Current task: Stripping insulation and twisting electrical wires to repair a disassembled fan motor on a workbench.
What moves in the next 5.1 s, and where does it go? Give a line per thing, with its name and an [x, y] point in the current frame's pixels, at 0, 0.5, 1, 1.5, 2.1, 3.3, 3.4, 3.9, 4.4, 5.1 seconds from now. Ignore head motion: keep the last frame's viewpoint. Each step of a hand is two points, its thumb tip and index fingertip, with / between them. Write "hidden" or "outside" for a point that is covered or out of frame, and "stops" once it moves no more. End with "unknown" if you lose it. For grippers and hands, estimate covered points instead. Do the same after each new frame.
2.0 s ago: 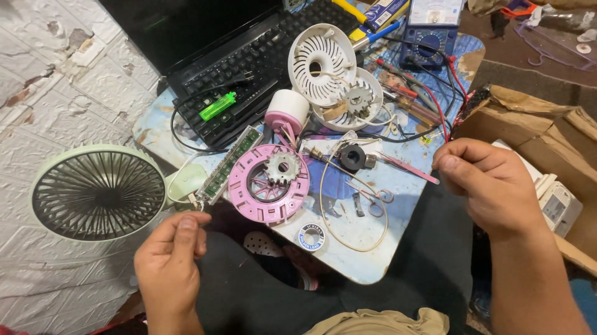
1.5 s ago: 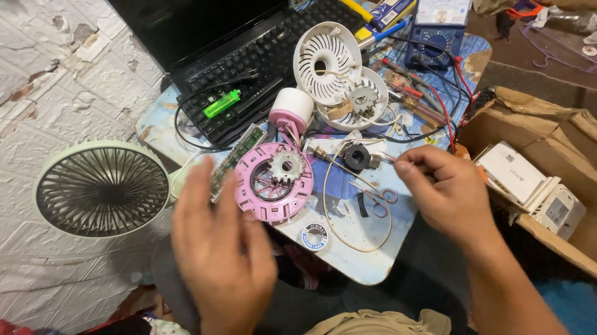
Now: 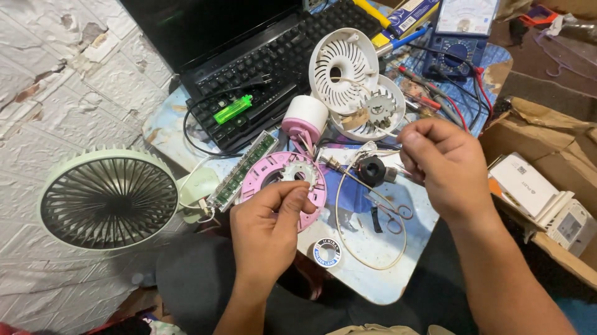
thin copper wire strand: [354, 160] [325, 173] [328, 174] [340, 179] [345, 185] hidden hidden hidden [367, 255] [365, 257]
left hand: [300, 190]/[307, 185] [313, 190]/[319, 182] [310, 188]/[313, 177] [339, 186]/[337, 172] [339, 192]/[346, 183] [330, 271]/[340, 244] [333, 264]/[346, 246] [323, 260]/[343, 236] [327, 259]/[337, 225] [335, 261]/[342, 222]
right hand: [409, 136]/[401, 144] [345, 174]/[332, 161] [345, 172]/[337, 172] [341, 187]/[336, 192] [343, 190]/[335, 197] [418, 207]/[409, 209] [439, 219]/[431, 225] [415, 255]/[404, 259] [400, 258]/[390, 259] [379, 278]/[372, 287]

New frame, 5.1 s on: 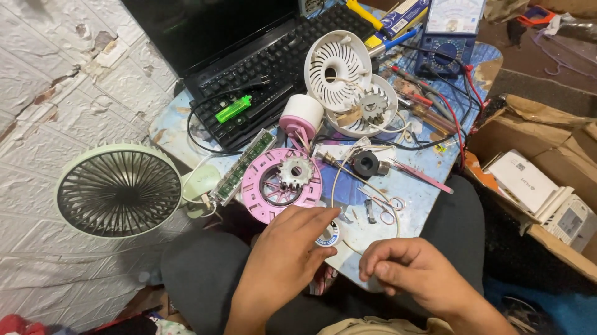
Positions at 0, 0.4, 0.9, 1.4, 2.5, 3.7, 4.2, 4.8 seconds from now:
thin copper wire strand: [361, 247] [360, 248] [364, 245] [366, 240] [365, 239] [316, 274] hidden hidden
left hand: [332, 249]/[337, 211] [332, 253]/[337, 212] [333, 255]/[332, 203] [326, 248]/[329, 202] [329, 251]/[319, 204] [278, 261]/[286, 261] [178, 301]/[164, 271] [293, 257]/[323, 229]
right hand: [374, 264]/[368, 274] [397, 246]/[387, 256] [404, 240]/[395, 248] [409, 234]/[400, 237] [408, 234]/[399, 233] [386, 273]/[378, 278] [393, 251]/[384, 252] [369, 260]/[363, 262]

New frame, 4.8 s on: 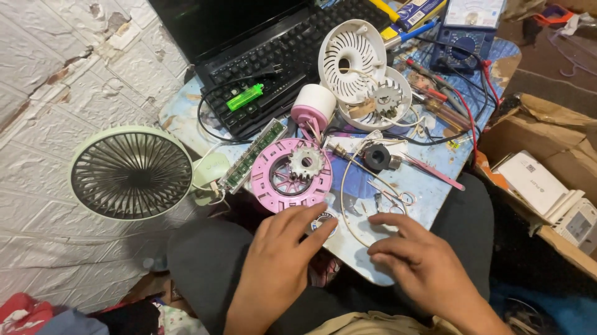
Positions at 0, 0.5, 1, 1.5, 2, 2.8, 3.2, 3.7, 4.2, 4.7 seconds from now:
small wire spool with blue-and-white label: [324, 225] [327, 231] [382, 214] [385, 199] [383, 206] [347, 230] [332, 233] [323, 221] hidden hidden
thin copper wire strand: hidden hidden hidden hidden hidden [376, 220] [370, 221] [367, 222] [387, 222] [386, 206]
left hand: [301, 249]/[333, 221] [315, 243]/[340, 217] [328, 240]/[347, 213] [393, 212]/[384, 185] [385, 219]/[393, 198] [334, 244]/[349, 220] [322, 244]/[335, 226] [324, 237]/[332, 228] [378, 227]/[384, 205] [362, 199]/[365, 198]
right hand: [377, 254]/[371, 257] [366, 254]/[361, 250] [382, 249]/[371, 248] [412, 228]/[403, 230] [401, 228]/[395, 232] [410, 222]/[401, 226] [412, 224]/[403, 225] [408, 225]/[399, 229] [399, 226]/[385, 231] [416, 219]/[405, 223]

